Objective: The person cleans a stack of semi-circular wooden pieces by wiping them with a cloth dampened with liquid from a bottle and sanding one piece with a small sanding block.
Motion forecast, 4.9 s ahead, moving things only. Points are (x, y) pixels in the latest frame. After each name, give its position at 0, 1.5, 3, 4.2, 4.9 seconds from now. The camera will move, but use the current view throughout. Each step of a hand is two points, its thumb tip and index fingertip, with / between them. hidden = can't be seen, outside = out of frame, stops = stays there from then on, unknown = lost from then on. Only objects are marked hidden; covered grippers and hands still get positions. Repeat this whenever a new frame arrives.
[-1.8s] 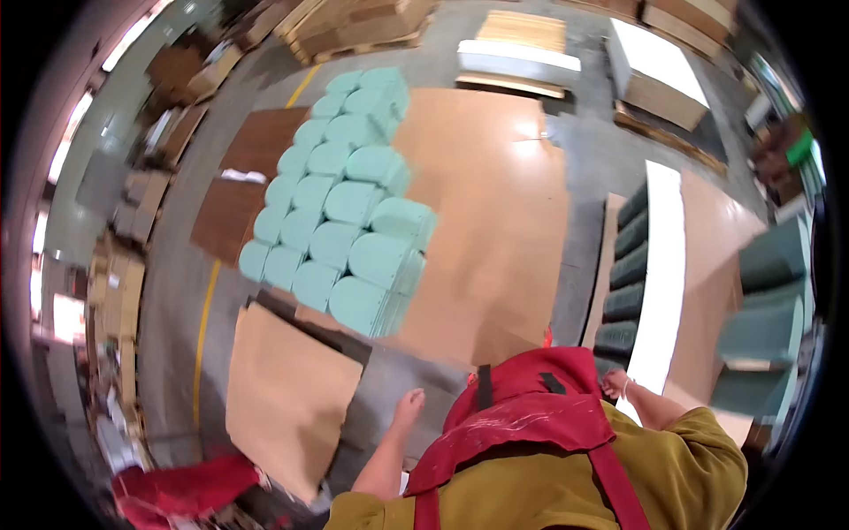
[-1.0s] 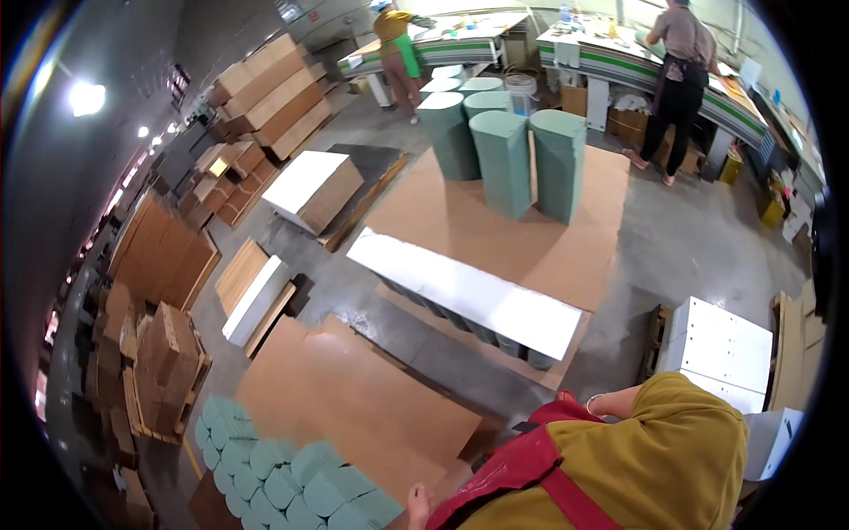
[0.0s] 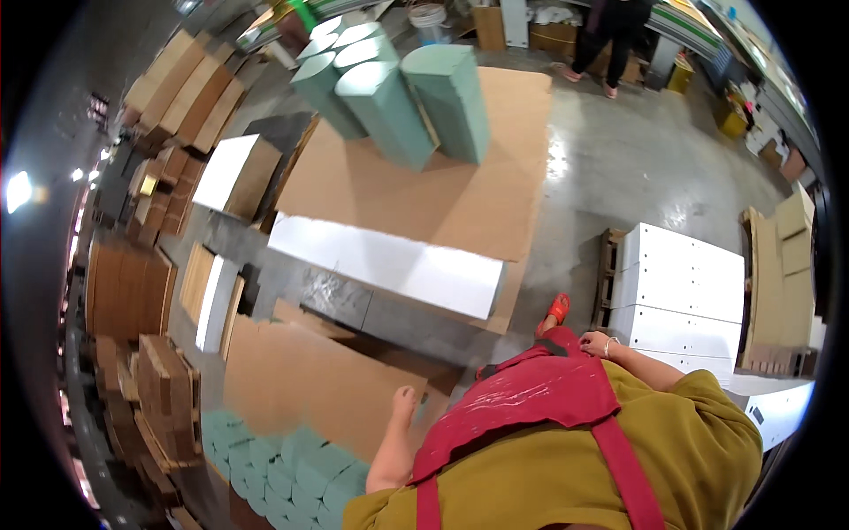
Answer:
white cloth with green stain: hidden (761, 55) (761, 55) (761, 55) (785, 100)
left hand: (414, 389)/(414, 387) (599, 95)/(594, 100) (757, 76)/(759, 82) unknown
right hand: (580, 348)/(578, 347) (648, 240)/(645, 244) (730, 163)/(727, 168) (790, 188)/(789, 190) (802, 172)/(801, 174)

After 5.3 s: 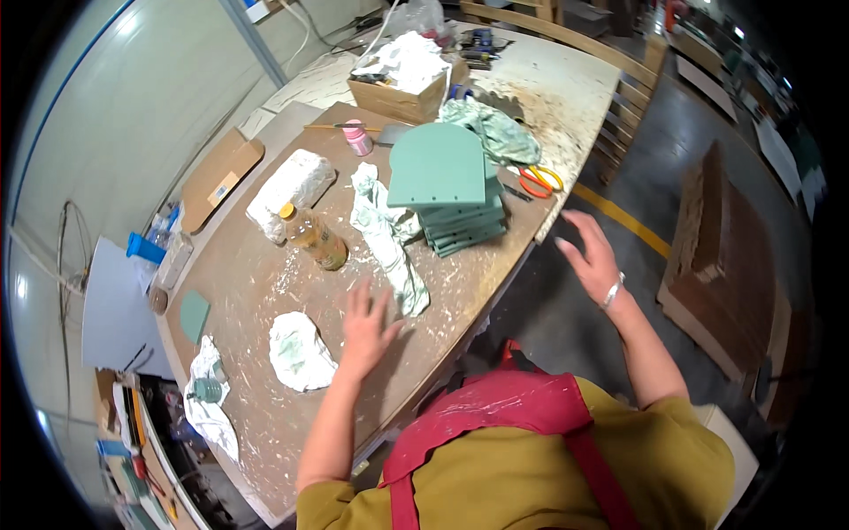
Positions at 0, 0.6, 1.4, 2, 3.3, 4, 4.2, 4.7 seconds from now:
stack of green arched wooden pieces: (447, 185) (447, 185) (449, 174) (461, 181) (463, 196) (455, 192) (424, 222) (339, 264)
crumpled pale green rag: (386, 236) (362, 177) (356, 169) stops
left hand: (398, 323)/(389, 290) (386, 196)/(381, 181) (386, 170)/(388, 178) (432, 193)/(448, 201) (335, 148)/(328, 157) (423, 203)/(439, 206) (403, 237)/(414, 235) (320, 272)/(334, 267)
right hand: (564, 243)/(568, 216) (504, 194)/(474, 183) (489, 137)/(480, 144) (475, 167)/(466, 177) (494, 177)/(487, 191) (466, 178)/(458, 195) (434, 191)/(431, 218) (346, 237)/(346, 256)

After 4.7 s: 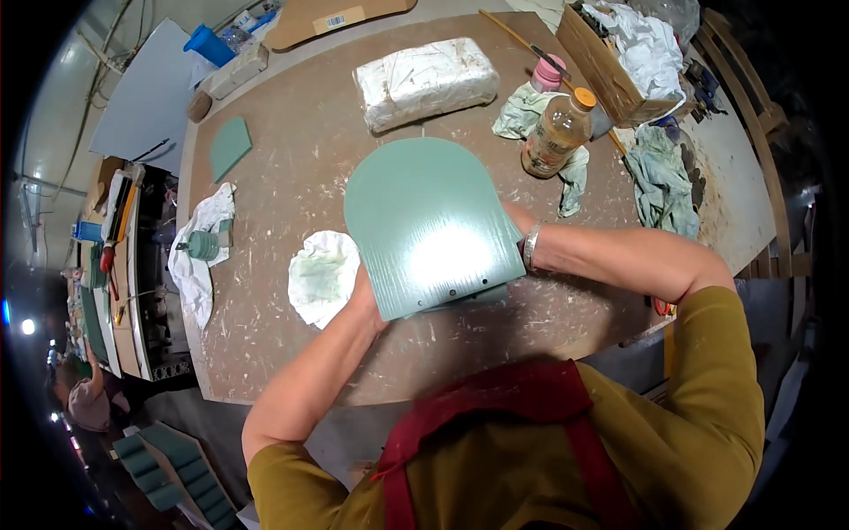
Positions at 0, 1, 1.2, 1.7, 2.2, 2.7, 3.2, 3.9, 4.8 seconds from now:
stack of green arched wooden pieces: (432, 228) (456, 246) (458, 264) (467, 279) (473, 278) (470, 272) (470, 285) (454, 284) (453, 277)
white cloth with green stain: (324, 277) (324, 277) (324, 277) (324, 277) (324, 277) (324, 277) (387, 213) (368, 181) (529, 162)
left hand: (404, 226)/(423, 223) (371, 219)/(362, 199) (369, 209)/(387, 191) (377, 232)/(396, 214) (394, 238)/(403, 214) (408, 287)/(386, 246) (370, 231)/(359, 206) (348, 178)/(361, 176) (390, 172)/(418, 176)
right hand: (462, 202)/(446, 220) (503, 166)/(479, 163) (502, 175)/(477, 171) (516, 214)/(498, 207) (535, 214)/(515, 201) (512, 183)/(486, 184) (490, 207)/(475, 193) (486, 209)/(471, 201) (571, 124)/(566, 110)

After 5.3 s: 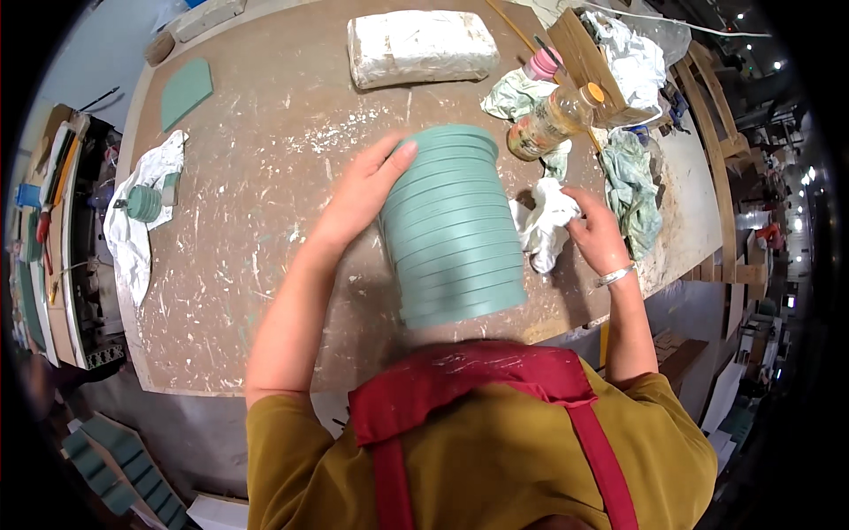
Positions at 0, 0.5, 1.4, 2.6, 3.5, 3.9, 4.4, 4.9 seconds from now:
stack of green arched wooden pieces: (454, 225) (457, 254) (453, 247) stops
white cloth with green stain: (545, 221) (569, 225) (468, 96) (460, 121) (651, 251) (574, 257) (522, 303) (522, 303)
left hand: (412, 147)/(423, 148) (409, 160)/(427, 168) (444, 107)/(446, 101) (322, 224)/(327, 209) (598, 210)/(593, 210) (426, 254)/(437, 236) (420, 357)/(380, 308) (314, 215)/(303, 189)
right hand: (571, 218)/(569, 195) (597, 188)/(575, 179) (486, 108)/(481, 91) (493, 114)/(487, 99) (687, 257)/(673, 217) (598, 253)/(594, 237) (450, 109)/(443, 108) (515, 124)/(502, 125)

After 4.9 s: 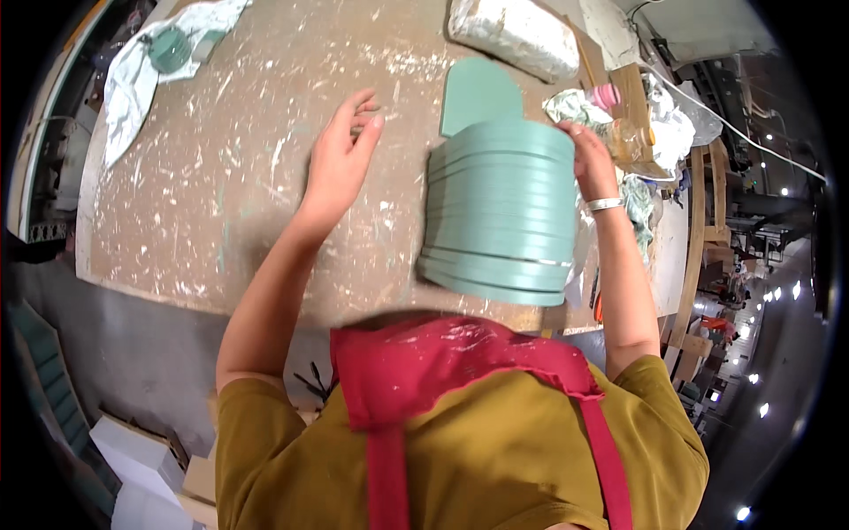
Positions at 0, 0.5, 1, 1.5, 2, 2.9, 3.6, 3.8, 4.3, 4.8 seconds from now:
stack of green arched wooden pieces: (500, 209) (500, 209) (503, 216) (501, 214) (497, 209) (498, 179) (501, 194) (500, 197) (506, 186) (507, 182)
green arched wooden piece: (480, 95) (479, 100) (524, 122) hidden hidden hidden hidden hidden hidden hidden
small bunch of green arched wooden pieces: hidden hidden hidden hidden (507, 289) (480, 284) (517, 38) (509, 39) (558, 34) (558, 34)
left hand: (376, 122)/(369, 94) (471, 82)/(462, 55) (488, 122)/(496, 107) (451, 310)/(447, 238) (468, 299)/(466, 254) (427, 323)/(413, 257) (498, 47)/(475, 17) (484, 50)/(463, 13) (442, 73)/(440, 57) (463, 181)/(473, 166)
right hand: (574, 128)/(559, 125) (530, 88)/(520, 98) (585, 130)/(564, 117) (543, 184)/(562, 121) (534, 182)/(554, 125) (542, 175)/(560, 127) (569, 170)/(568, 137) (559, 174)/(567, 138) (574, 170)/(567, 133) (561, 176)/(565, 132)

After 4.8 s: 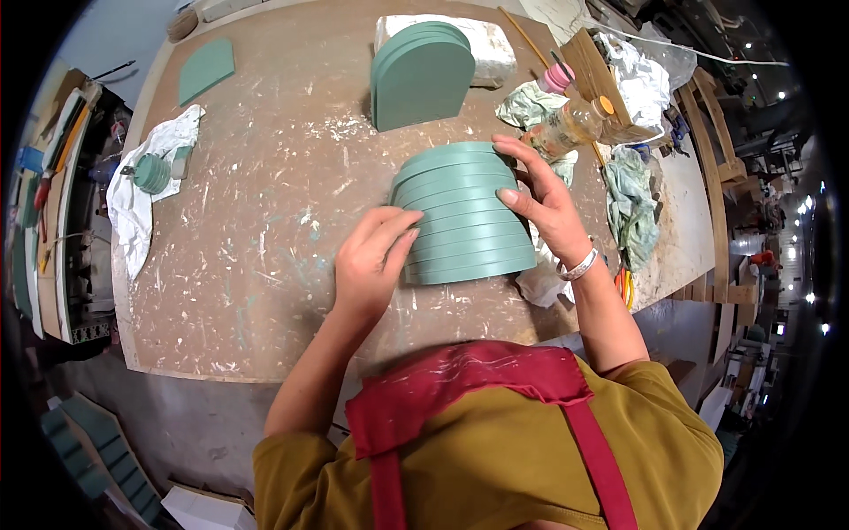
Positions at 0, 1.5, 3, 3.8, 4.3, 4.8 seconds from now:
stack of green arched wooden pieces: (464, 213) (469, 241) (461, 205) (464, 206) (462, 224) (460, 221)
green arched wooden piece: hidden (332, 68) (430, 99) stops
green arched wooden piece: hidden hidden hidden (479, 236) (468, 257) (421, 241)
left hand: (410, 232)/(414, 216) (270, 83)/(263, 66) (434, 264)/(401, 203) (442, 282)/(437, 232) (424, 321)/(446, 267) (374, 250)/(375, 230)
right hand: (503, 196)/(498, 148) (499, 195)/(499, 148) (516, 182)/(503, 156) (507, 188)/(507, 143) (511, 199)/(510, 150) (512, 203)/(512, 153)

